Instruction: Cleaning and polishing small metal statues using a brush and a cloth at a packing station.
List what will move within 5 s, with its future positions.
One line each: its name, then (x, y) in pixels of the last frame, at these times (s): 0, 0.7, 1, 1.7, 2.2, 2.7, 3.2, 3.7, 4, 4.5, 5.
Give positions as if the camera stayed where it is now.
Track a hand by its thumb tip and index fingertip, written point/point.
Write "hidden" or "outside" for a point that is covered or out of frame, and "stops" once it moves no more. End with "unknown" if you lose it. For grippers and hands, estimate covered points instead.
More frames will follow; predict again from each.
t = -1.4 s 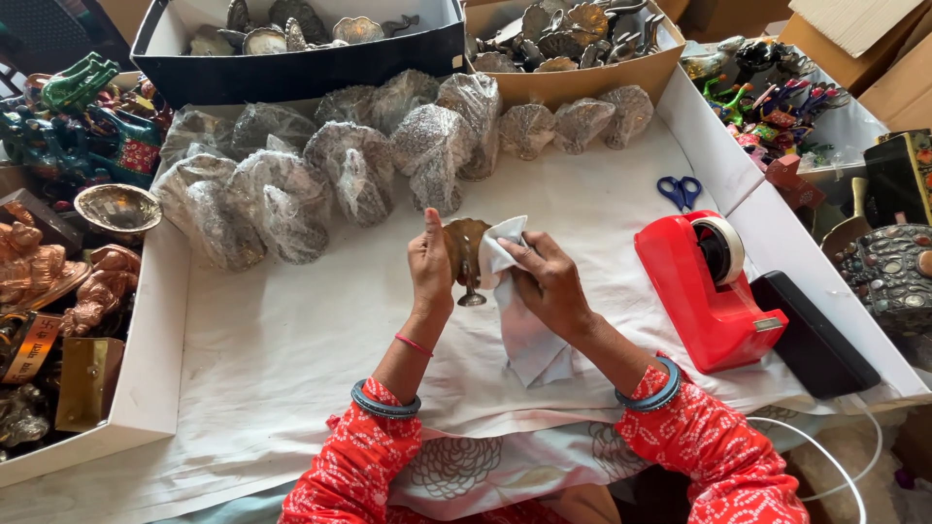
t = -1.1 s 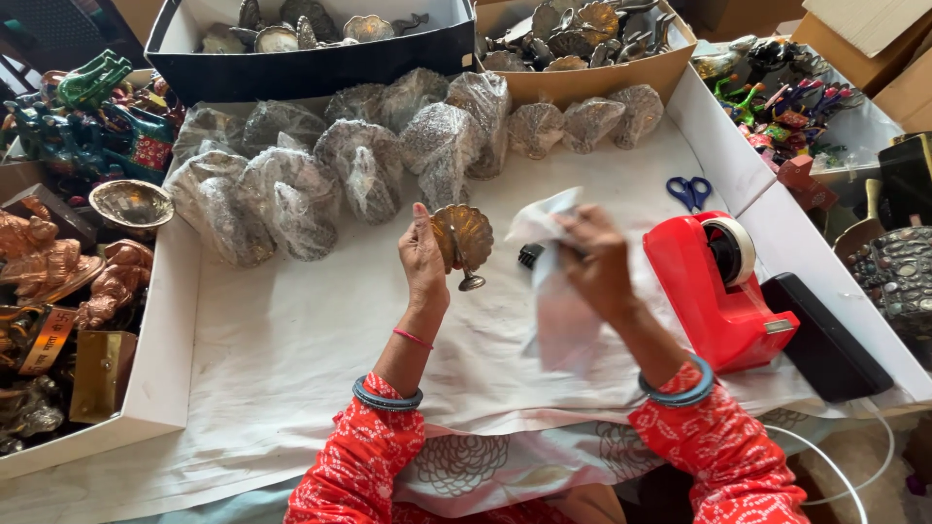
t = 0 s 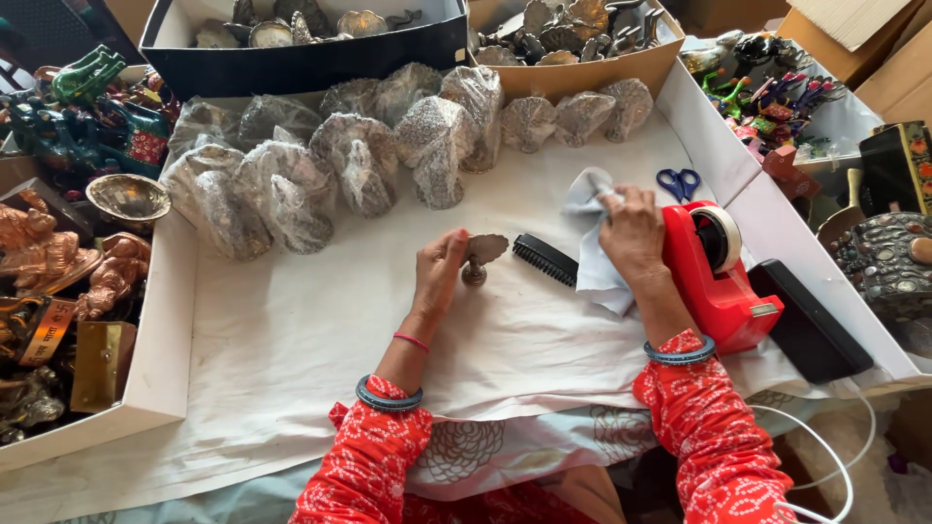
small metal peacock statue: (481, 253) (483, 264) (479, 294) (479, 294) (484, 272) (479, 247) stops
pale blue-white cloth: (597, 245) (600, 223) stops
left hand: (459, 231)/(472, 245) (473, 263)/(478, 250) (465, 291)/(483, 283) (469, 288)/(484, 278) (475, 274)/(482, 262) (463, 259)/(467, 247) (454, 267)/(464, 240) (451, 265)/(461, 239) (449, 264)/(459, 239) (443, 266)/(451, 238) (450, 265)/(451, 236)
right hand: (613, 213)/(603, 190) (531, 248)/(521, 218) (512, 282)/(492, 273) (496, 286)/(493, 277) (503, 266)/(504, 251) (562, 261)/(561, 257) (571, 312)/(577, 312) (620, 436)/(622, 424) (686, 480)/(688, 464) (658, 424)/(665, 381) (584, 242)/(579, 191)

